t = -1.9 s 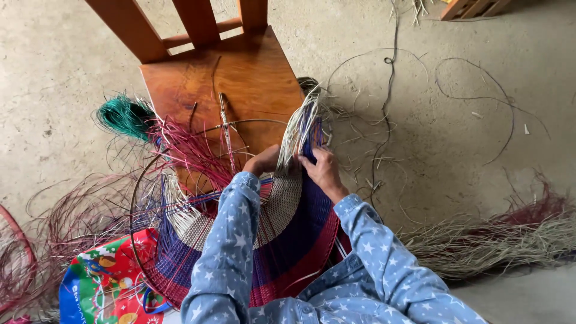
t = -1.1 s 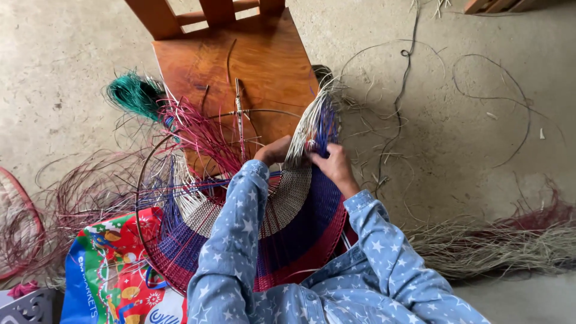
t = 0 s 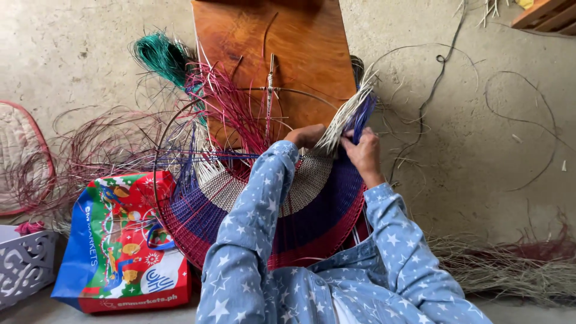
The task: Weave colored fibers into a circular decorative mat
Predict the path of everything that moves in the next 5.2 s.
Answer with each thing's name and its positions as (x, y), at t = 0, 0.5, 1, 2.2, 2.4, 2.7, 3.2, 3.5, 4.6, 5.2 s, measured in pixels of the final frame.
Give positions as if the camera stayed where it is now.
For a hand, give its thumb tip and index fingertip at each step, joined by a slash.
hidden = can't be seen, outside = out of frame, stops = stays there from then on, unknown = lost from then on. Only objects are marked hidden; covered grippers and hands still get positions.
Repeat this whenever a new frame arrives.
bundle of cream and purple fibers: (352, 115) (350, 113) (347, 115) (348, 115) (347, 116) (346, 116) (339, 116) (345, 123) (344, 118) (341, 120)
left hand: (330, 147)/(319, 145) (327, 150)/(320, 146) (327, 155)/(324, 149) (332, 146)/(322, 143) (330, 151)/(322, 146) (326, 151)/(323, 146) (324, 149)/(322, 148) (329, 151)/(328, 152) (321, 152)/(321, 147) (333, 139)/(331, 149)
right hand: (339, 141)/(347, 138) (338, 149)/(346, 144) (337, 152)/(342, 149) (337, 147)/(340, 146) (336, 152)/(338, 149) (339, 152)/(342, 149) (327, 155)/(333, 149) (337, 146)/(341, 144) (330, 145)/(338, 145) (331, 142)/(339, 138)

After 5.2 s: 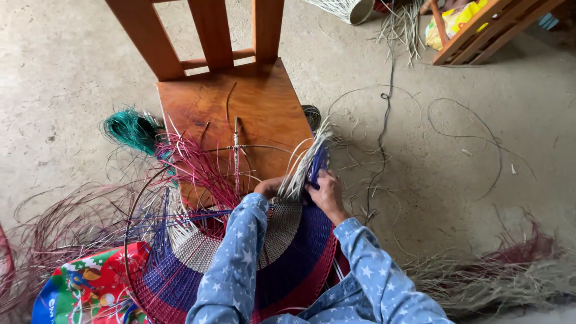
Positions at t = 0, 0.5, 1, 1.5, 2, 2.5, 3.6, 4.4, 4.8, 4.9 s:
left hand: (304, 183)/(305, 193) (302, 187)/(304, 188) (302, 200)/(301, 198) (300, 190)/(296, 192) (292, 191)/(290, 192) (298, 197)/(296, 199) (300, 195)/(296, 197) (300, 183)/(300, 187) (295, 196)/(294, 196) (295, 194)/(294, 195)
right hand: (304, 186)/(310, 182) (308, 198)/(312, 196) (305, 198)/(309, 196) (304, 202)/(309, 197) (304, 191)/(310, 190) (305, 187)/(311, 181) (304, 206)/(305, 205) (305, 198)/(309, 196) (308, 190)/(312, 190) (305, 194)/(309, 191)

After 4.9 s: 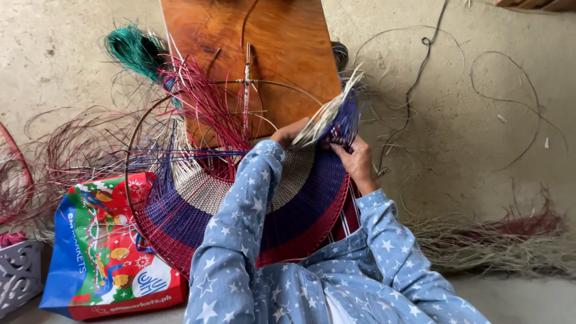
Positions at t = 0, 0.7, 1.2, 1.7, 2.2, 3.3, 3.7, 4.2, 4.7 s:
circular woven mat on hoop: (239, 180) (246, 180) (251, 176) (247, 179) (240, 182) (236, 179) (232, 182) (238, 183) (232, 182)
left hand: (315, 143)/(314, 144) (317, 147)/(311, 147) (324, 144)/(320, 144) (322, 142)/(317, 143) (318, 137)/(313, 139) (322, 141)/(318, 141) (325, 133)/(325, 137) (323, 124)/(328, 131) (326, 130)/(331, 136)
right hand: (327, 145)/(333, 142) (339, 148)/(343, 146) (332, 144)/(338, 141) (340, 139)/(346, 139) (334, 158)/(341, 151) (342, 140)/(344, 141) (336, 147)/(338, 143) (337, 138)/(341, 135) (336, 135)/(336, 134)

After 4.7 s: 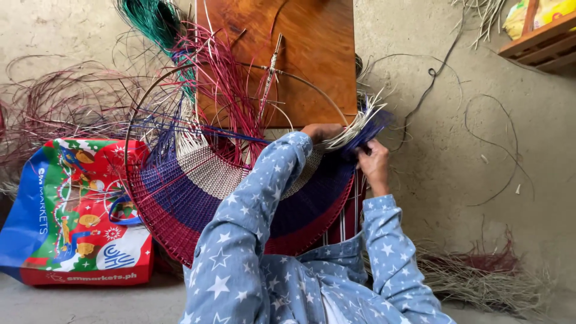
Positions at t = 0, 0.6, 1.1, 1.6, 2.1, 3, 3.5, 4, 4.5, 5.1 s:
right hand: (356, 145)/(355, 144) (355, 153)/(359, 152) (356, 161)/(356, 159) (355, 158)/(359, 159) (358, 160)/(359, 158) (363, 150)/(364, 152) (364, 150)/(365, 153) (365, 151)/(364, 154) (363, 152)/(365, 153) (366, 149)/(368, 147)

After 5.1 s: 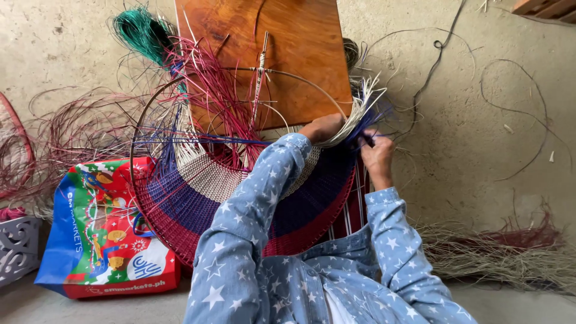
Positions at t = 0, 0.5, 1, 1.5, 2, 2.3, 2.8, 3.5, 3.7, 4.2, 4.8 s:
circular woven mat on hoop: (244, 169) (245, 167) (248, 168) (249, 167) (248, 168) (249, 167) (242, 174) (232, 183) (234, 182) (241, 173) (265, 179)
bundle of cream and purple fibers: (361, 115) (361, 113) (365, 114) (366, 115) (367, 114) (369, 112) (358, 113) (362, 116) (364, 112) (361, 113) (413, 124)
left hand: (343, 123)/(340, 132) (346, 129)/(343, 132) (347, 130)/(341, 131) (348, 127)/(341, 128) (345, 124)/(339, 128) (357, 122)/(351, 127) (348, 121)/(340, 123) (341, 129)/(339, 122) (344, 121)/(342, 117) (350, 109)/(352, 93) (390, 126)/(399, 89)
right hand: (360, 138)/(361, 135) (352, 149)/(356, 147) (368, 131)/(367, 130) (372, 133)/(371, 131) (375, 131)/(372, 130) (373, 132)/(371, 130) (336, 150)/(356, 139) (340, 142)/(372, 123) (343, 146)/(371, 123) (345, 144)/(359, 136) (394, 169)/(395, 155)

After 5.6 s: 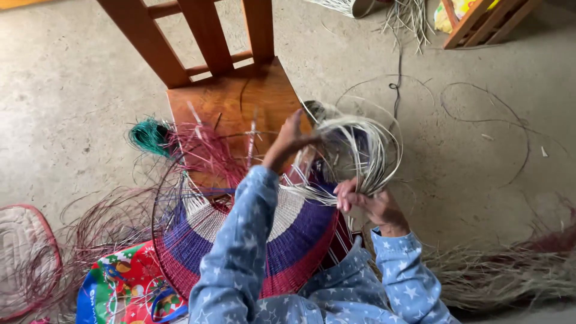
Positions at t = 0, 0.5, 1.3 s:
circular woven mat on hoop: (246, 221) (249, 211) (251, 207)
bundle of cream and purple fibers: (356, 151) (339, 145) (321, 132)
left hand: (325, 139)/(303, 112) (357, 182)/(339, 176) (299, 141)/(308, 153)
right hand: (347, 204)/(344, 207) (319, 187)/(321, 185) (326, 142)/(319, 134)

